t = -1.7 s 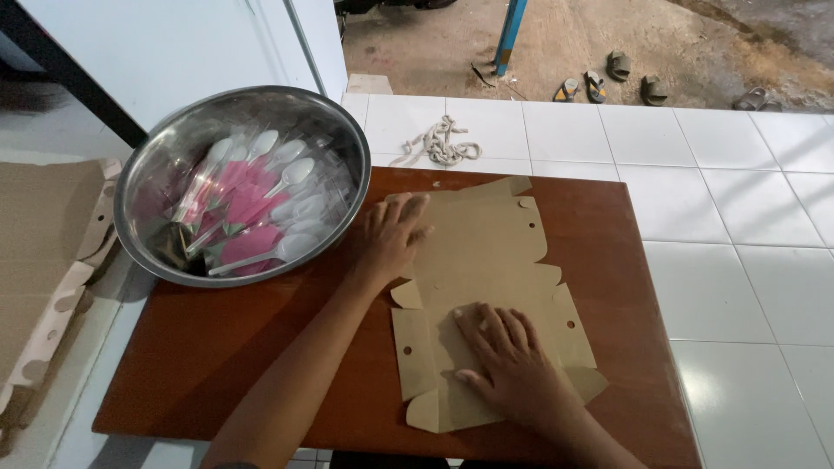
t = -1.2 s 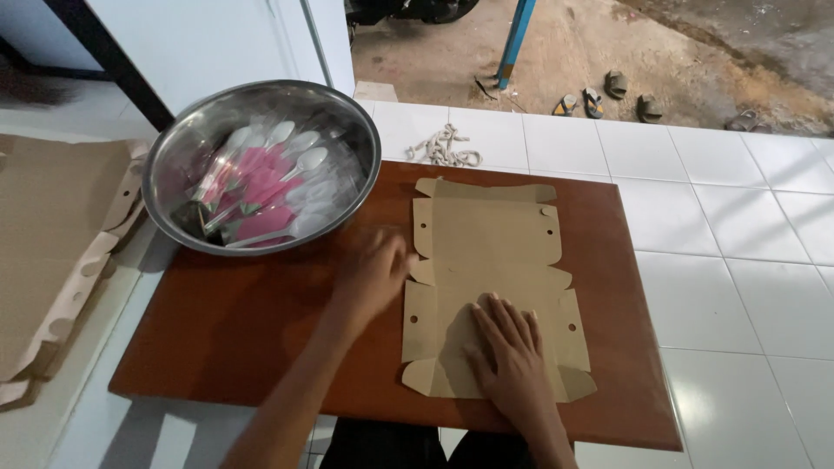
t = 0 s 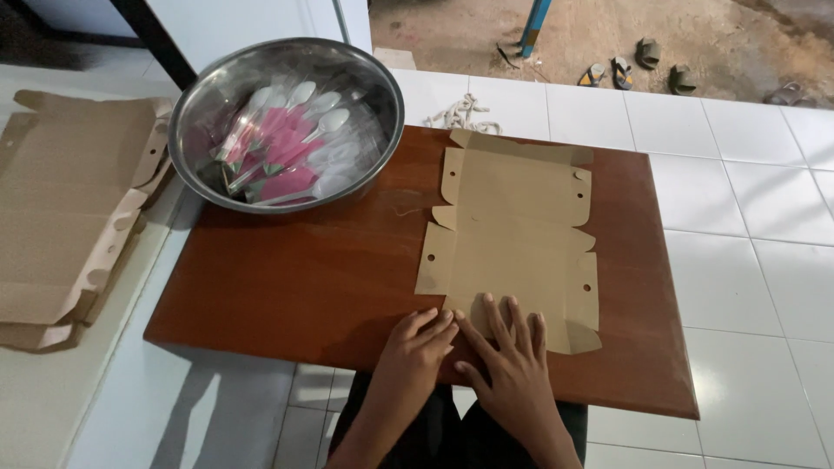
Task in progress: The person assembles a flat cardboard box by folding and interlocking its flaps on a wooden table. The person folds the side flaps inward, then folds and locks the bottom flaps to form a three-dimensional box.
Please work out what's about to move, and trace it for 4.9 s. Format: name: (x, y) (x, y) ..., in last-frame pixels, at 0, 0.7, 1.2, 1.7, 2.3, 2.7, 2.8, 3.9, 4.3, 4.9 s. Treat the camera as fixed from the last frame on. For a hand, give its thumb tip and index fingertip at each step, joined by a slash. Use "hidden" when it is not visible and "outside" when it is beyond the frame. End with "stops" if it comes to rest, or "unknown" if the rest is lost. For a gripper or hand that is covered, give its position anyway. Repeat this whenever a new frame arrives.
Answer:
left hand: (447, 350)/(457, 322) (451, 365)/(445, 318) (453, 342)/(447, 298) (445, 306)/(415, 259) (435, 242)/(422, 219) (443, 229)/(422, 225) (453, 230)/(434, 211) (475, 324)/(469, 288) (490, 345)/(465, 297) (488, 345)/(466, 294)
right hand: (458, 363)/(457, 315) (456, 362)/(454, 317) (458, 358)/(454, 313) (457, 356)/(457, 310) (458, 359)/(459, 309) (456, 360)/(457, 308) (456, 360)/(458, 308) (451, 290)/(443, 244) (456, 275)/(452, 230) (444, 265)/(456, 216)

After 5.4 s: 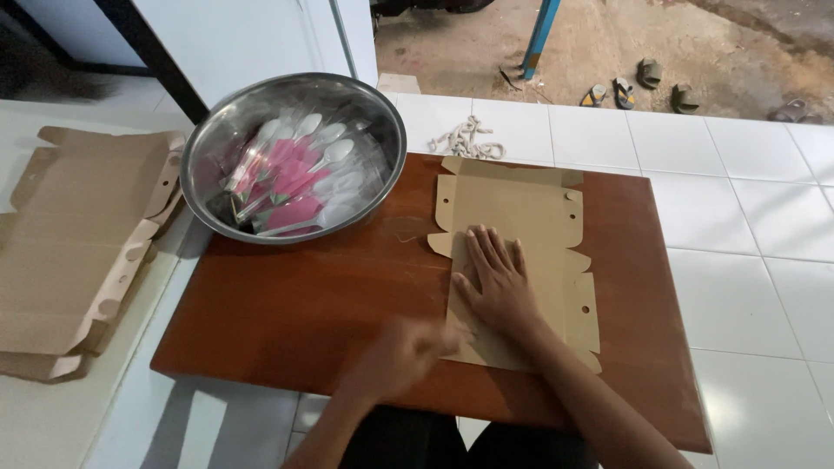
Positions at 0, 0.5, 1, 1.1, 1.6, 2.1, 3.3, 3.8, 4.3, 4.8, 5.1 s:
left hand: (450, 337)/(458, 318) (459, 278)/(464, 243) (463, 243)/(461, 209) (466, 240)/(456, 188) (464, 222)/(460, 193) (462, 239)/(451, 195) (468, 216)/(474, 194) (470, 213)/(463, 176) (475, 223)/(471, 188) (468, 238)/(471, 211) (476, 211)/(479, 185)
right hand: (458, 277)/(471, 233) (456, 282)/(472, 227) (451, 277)/(462, 238) (451, 276)/(461, 238) (452, 278)/(462, 237) (451, 276)/(460, 237) (447, 284)/(453, 243) stops

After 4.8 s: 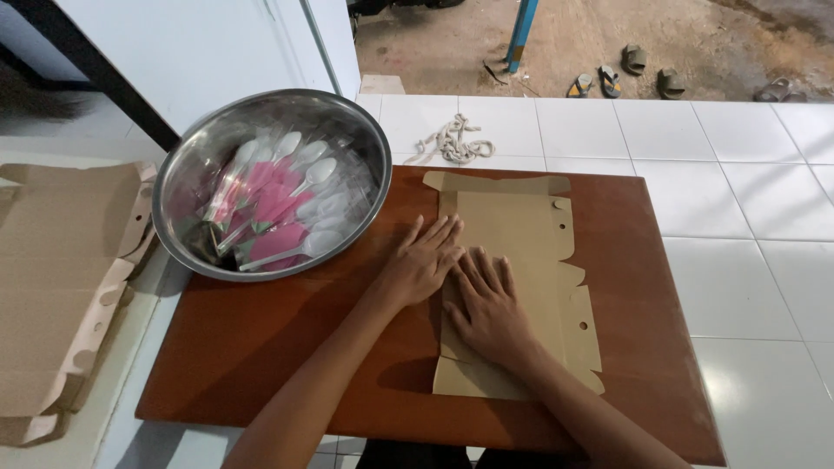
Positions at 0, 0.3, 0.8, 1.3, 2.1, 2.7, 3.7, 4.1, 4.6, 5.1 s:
left hand: (461, 254)/(463, 224) (468, 224)/(468, 195) (463, 234)/(474, 201) (443, 206)/(422, 176) (454, 208)/(451, 177) (459, 210)/(458, 177) (462, 209)/(456, 178) (459, 210)/(451, 180) (447, 212)/(447, 168) (454, 208)/(450, 170)
right hand: (443, 305)/(449, 263) (443, 306)/(449, 260) (442, 312)/(447, 263) (530, 206)/(579, 161) (534, 208)/(551, 165) (531, 211)/(543, 177) (511, 208)/(524, 180) (547, 208)/(541, 200) (538, 214)/(552, 183) (571, 182)/(558, 173)

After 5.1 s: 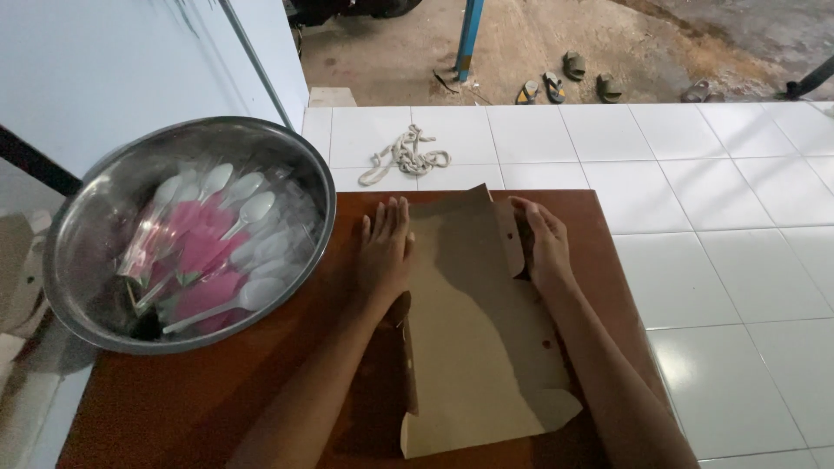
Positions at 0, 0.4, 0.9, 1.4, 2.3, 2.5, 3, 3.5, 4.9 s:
left hand: (411, 235)/(404, 196) (433, 244)/(419, 210) (432, 241)/(419, 208) (429, 239)/(420, 208) (419, 234)/(409, 206) (418, 234)/(409, 206) (417, 233)/(411, 206) (416, 232)/(410, 202) (416, 239)/(408, 209)
right hand: (527, 205)/(514, 195) (494, 218)/(505, 186) (450, 236)/(474, 202) (449, 273)/(471, 232) (516, 315)/(534, 276) (503, 288)/(521, 269) (503, 277)/(508, 275) (485, 284)/(500, 244) (524, 355)/(530, 315)

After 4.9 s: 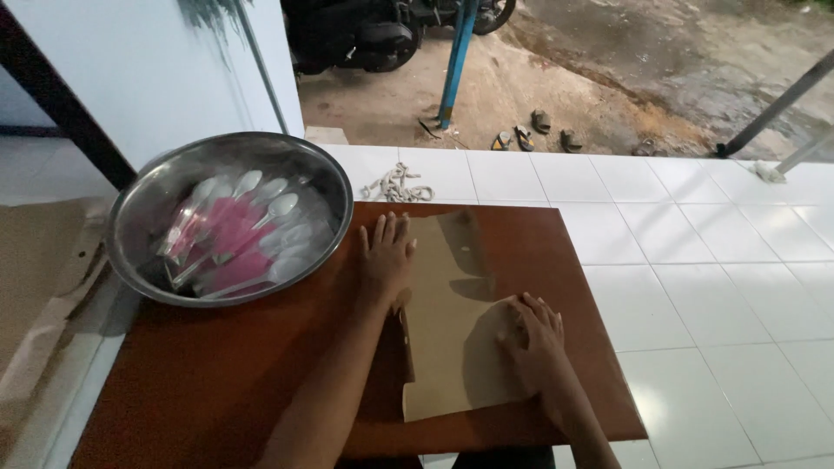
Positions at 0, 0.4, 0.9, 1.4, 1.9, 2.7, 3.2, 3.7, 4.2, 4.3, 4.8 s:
left hand: (413, 242)/(407, 217) (416, 244)/(408, 220) (415, 244)/(407, 220) (415, 245)/(408, 222) (416, 243)/(410, 222) (416, 242)/(411, 221) (416, 244)/(411, 221) (412, 243)/(409, 221) (411, 242)/(408, 222) (411, 242)/(408, 223) (397, 255)/(388, 228)
right hand: (507, 334)/(510, 302) (504, 321)/(511, 292) (493, 334)/(502, 303) (505, 298)/(506, 289) (464, 303)/(475, 266) (443, 336)/(442, 289) (442, 345)/(418, 303) (548, 377)/(539, 345) (493, 432)/(501, 386) (500, 437)/(502, 394) (533, 434)/(532, 432)

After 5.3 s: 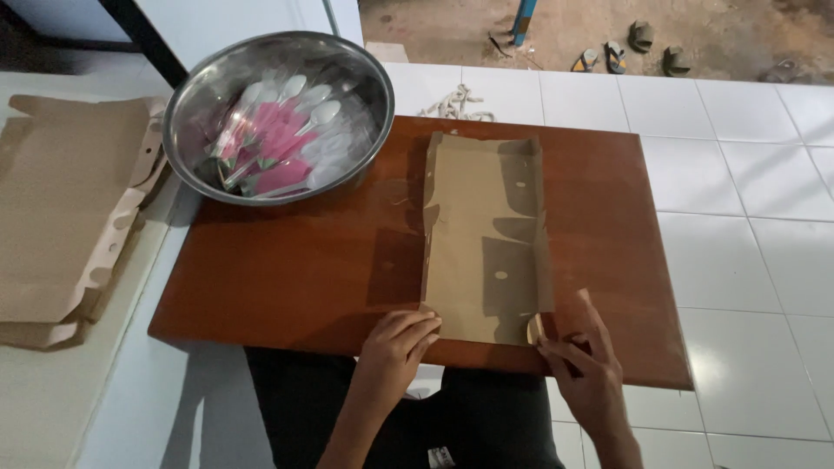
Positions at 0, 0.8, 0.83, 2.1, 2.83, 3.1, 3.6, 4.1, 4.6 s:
brown cardboard box blank: (482, 232) (485, 216) (485, 215) (481, 216) (474, 218) (477, 220) (478, 220) (466, 221) (452, 211)
left hand: (437, 339)/(441, 318) (432, 262)/(419, 274) (430, 259)/(420, 272) (422, 277)/(410, 249) (424, 286)/(412, 273) (423, 277)/(409, 273) (427, 278)/(422, 259) (396, 282)/(397, 255) (400, 286)/(403, 280)
right hand: (543, 349)/(540, 344) (559, 285)/(568, 266) (560, 281)/(570, 265) (431, 301)/(436, 278) (419, 300)/(423, 273) (433, 290)/(430, 272) (430, 286)/(425, 259) (523, 265)/(539, 237) (522, 288)/(517, 254)

